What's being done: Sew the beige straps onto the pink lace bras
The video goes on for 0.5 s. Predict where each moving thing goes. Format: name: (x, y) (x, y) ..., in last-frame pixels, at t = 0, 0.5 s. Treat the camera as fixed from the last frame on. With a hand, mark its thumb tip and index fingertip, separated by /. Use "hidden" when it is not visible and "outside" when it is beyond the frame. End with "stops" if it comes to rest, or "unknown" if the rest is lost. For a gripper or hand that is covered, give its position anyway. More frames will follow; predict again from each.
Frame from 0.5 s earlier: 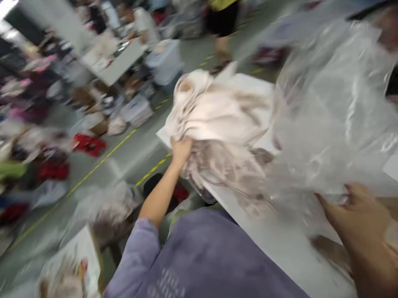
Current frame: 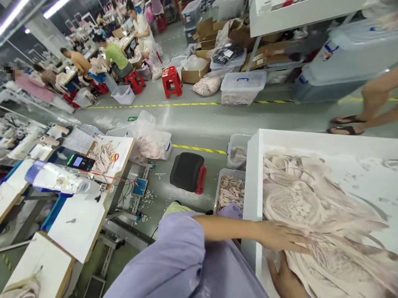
bundle of pink lace bras: (323, 228) (245, 171)
left hand: (294, 213)/(289, 203) (152, 187)/(152, 188)

